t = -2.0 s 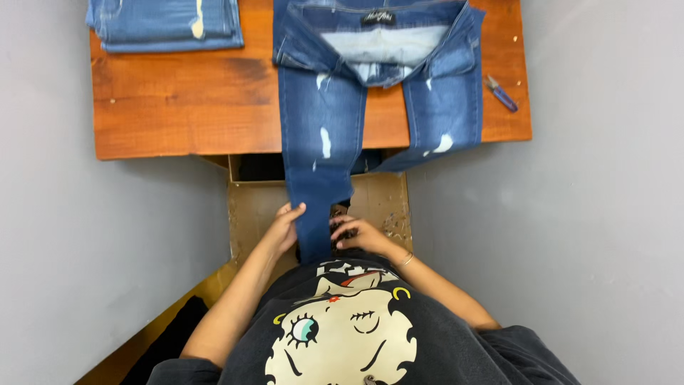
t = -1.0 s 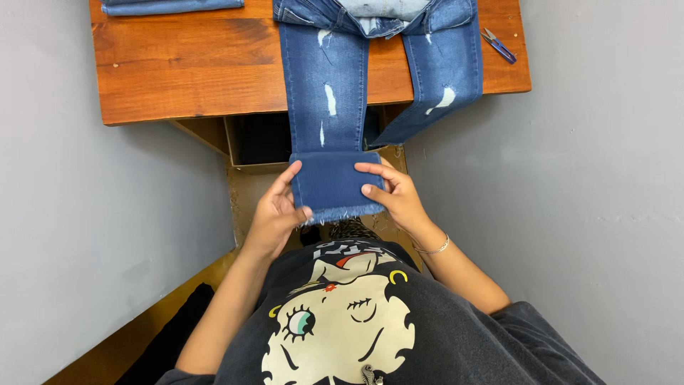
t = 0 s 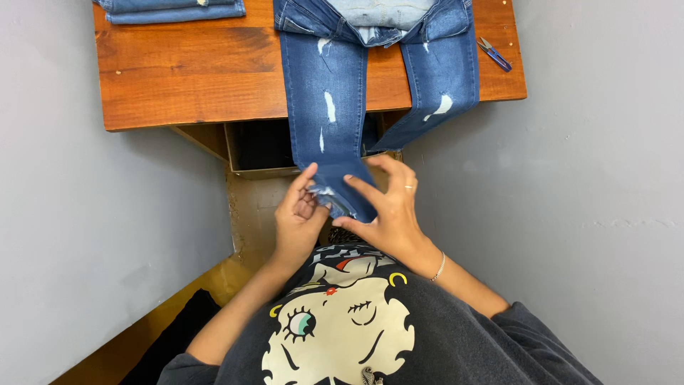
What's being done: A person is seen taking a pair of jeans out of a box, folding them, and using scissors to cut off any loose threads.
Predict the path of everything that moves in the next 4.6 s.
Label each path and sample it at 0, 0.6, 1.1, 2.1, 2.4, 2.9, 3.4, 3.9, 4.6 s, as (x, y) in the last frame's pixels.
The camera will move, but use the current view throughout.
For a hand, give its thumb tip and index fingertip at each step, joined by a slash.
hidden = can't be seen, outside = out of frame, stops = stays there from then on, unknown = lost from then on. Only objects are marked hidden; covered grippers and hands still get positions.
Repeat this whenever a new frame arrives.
distressed blue jeans: (340, 81) (341, 86) (340, 85) (331, 89) (320, 99) (317, 76) (328, 81) (322, 79) (333, 71)
blue-handled thread snips: (495, 55) (495, 55) (495, 55) (495, 55) (495, 55) (495, 55) (495, 55) (478, 114) (461, 175)
left hand: (331, 211)/(314, 169) (317, 215)/(317, 179) (305, 216)/(320, 220) (327, 219)/(335, 197) (324, 224)/(334, 214) (317, 221)/(326, 216) (330, 223)/(311, 220) (311, 167)/(323, 157) (296, 150)/(308, 154)
right hand: (334, 226)/(345, 184) (354, 201)/(349, 196) (363, 185)/(355, 182) (369, 209)/(354, 197) (377, 201)/(368, 192) (403, 141)/(414, 117) (348, 162)/(340, 166) (406, 70)/(406, 45) (389, 171)/(389, 171)

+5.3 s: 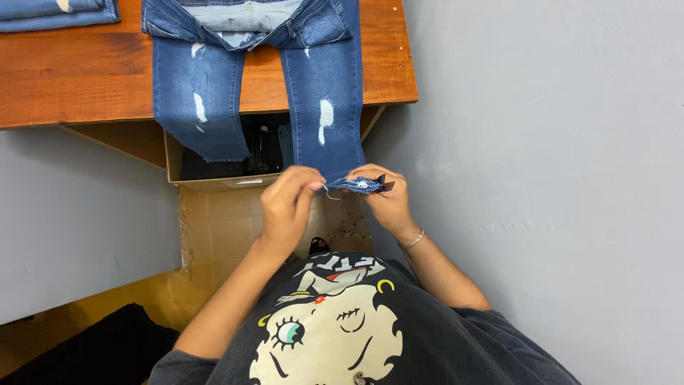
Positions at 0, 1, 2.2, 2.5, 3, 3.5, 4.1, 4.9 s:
distressed blue jeans: (308, 83) (309, 92) (308, 97) (309, 96) (307, 95) (308, 94) (307, 93) (314, 91)
blue-handled thread snips: (383, 184) (342, 205) (374, 192) (370, 195) (376, 174) (395, 169) (370, 169) (392, 190)
left hand: (322, 183)/(325, 187) (331, 190)/(335, 201) (330, 196)/(339, 202) (303, 184)/(308, 191) (235, 180)/(239, 186) (182, 204)/(182, 200) (334, 204)/(332, 207) (355, 193)/(353, 182)
right hand: (353, 187)/(348, 185) (345, 209)/(341, 207) (356, 197)/(366, 205) (347, 205)/(361, 203) (351, 179)/(369, 184) (369, 169)/(386, 176) (345, 173)/(362, 179) (356, 187)/(382, 202)

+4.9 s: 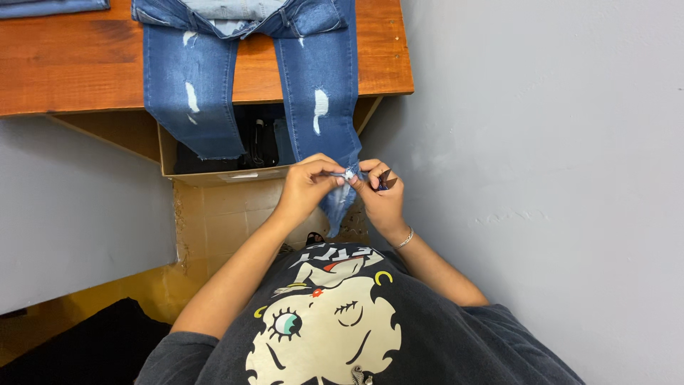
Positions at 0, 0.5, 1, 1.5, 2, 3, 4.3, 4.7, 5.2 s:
blue-handled thread snips: (385, 183) (387, 174) (384, 187) (388, 182) (379, 198) (351, 215) (353, 192) (352, 215) (353, 219)
left hand: (348, 186)/(346, 175) (328, 162)/(325, 154) (334, 171)/(337, 164) (360, 201)/(359, 198) (351, 201)/(345, 202) (337, 210)/(336, 216) (341, 192)/(341, 198) (348, 210)/(348, 217) (348, 213)/(348, 221)
right hand: (349, 180)/(375, 195) (361, 176)/(378, 184) (356, 183)/(358, 183) (364, 181)/(360, 184) (356, 207)/(350, 192) (352, 206)/(341, 219) (362, 196)/(364, 199) (357, 217)/(370, 227) (356, 219)/(369, 230)

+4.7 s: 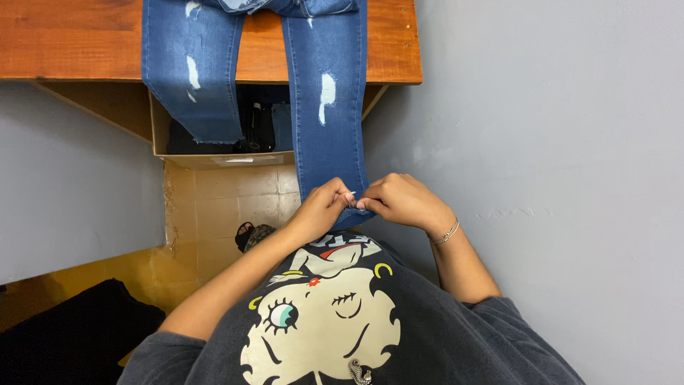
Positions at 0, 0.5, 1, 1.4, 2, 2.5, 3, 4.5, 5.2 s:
blue-handled thread snips: (356, 203) (356, 208) (356, 210) (372, 205) (373, 210) (360, 197) (358, 193) (379, 194) (385, 188)
left hand: (351, 199)/(350, 206) (350, 202)/(349, 210) (352, 207)/(349, 215) (354, 205)/(353, 213) (245, 201)/(256, 171) (340, 209)/(336, 199) (329, 186)/(328, 196) (327, 176)/(330, 177) (347, 192)/(340, 190)
right hand: (360, 205)/(373, 216) (358, 208)/(371, 220) (357, 213)/(368, 222) (357, 212)/(365, 218) (355, 221)/(354, 222) (344, 199)/(345, 202) (346, 200)/(349, 193) (357, 195)/(365, 200) (373, 186)/(372, 184)

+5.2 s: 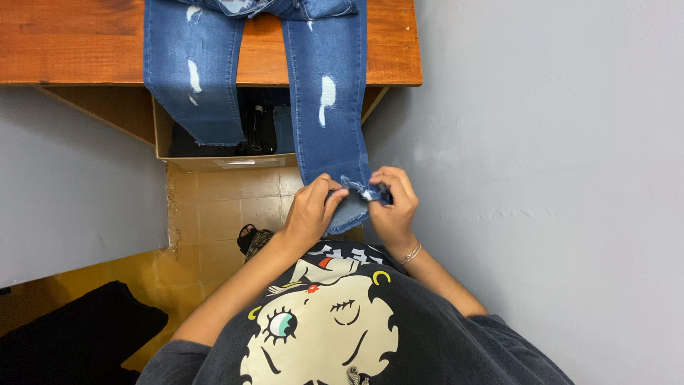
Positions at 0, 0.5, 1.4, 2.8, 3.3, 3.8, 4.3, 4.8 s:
blue-handled thread snips: (385, 192) (379, 181) (392, 189) (365, 195) (391, 198) (386, 200) (364, 196) (391, 202)
left hand: (346, 197)/(340, 194) (331, 186)/(329, 183) (352, 201)/(346, 204) (355, 203)/(356, 201) (357, 203)/(359, 201) (361, 206)/(358, 202) (355, 200)/(353, 199) (354, 200)/(354, 199)
right hand: (373, 191)/(372, 189) (364, 206)/(362, 192) (376, 180)/(370, 192) (367, 198)/(357, 197) (370, 190)/(367, 194) (367, 193)/(361, 198) (367, 202)/(353, 187) (375, 196)/(361, 196)

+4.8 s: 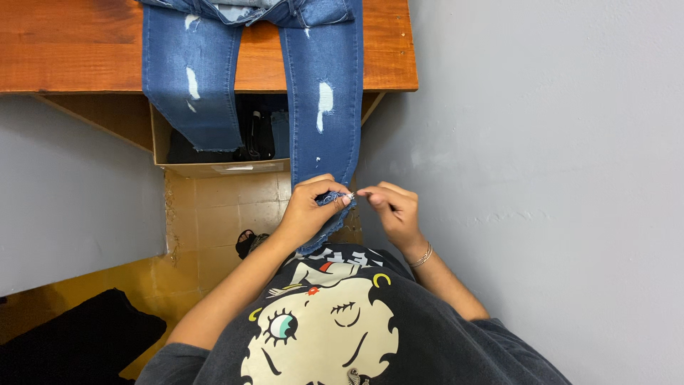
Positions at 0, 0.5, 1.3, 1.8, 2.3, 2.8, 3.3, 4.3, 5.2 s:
blue-handled thread snips: (387, 203) (392, 202) (359, 193) (359, 197) (373, 205) (362, 199) (381, 188) (383, 193) (384, 193)
left hand: (351, 202)/(351, 201) (350, 201)/(349, 198) (347, 198)/(343, 196) (354, 201)/(351, 199) (358, 205)/(350, 201) (349, 200)/(342, 186) (291, 207)/(292, 192) (315, 189)/(322, 180) (297, 204)/(297, 191)
right hand: (372, 198)/(358, 198) (372, 195)/(369, 200) (364, 198)/(353, 185) (360, 201)/(350, 194) (351, 202)/(351, 194) (341, 207)/(351, 207) (359, 194)/(360, 191) (380, 179)/(372, 188) (375, 197)/(380, 203)

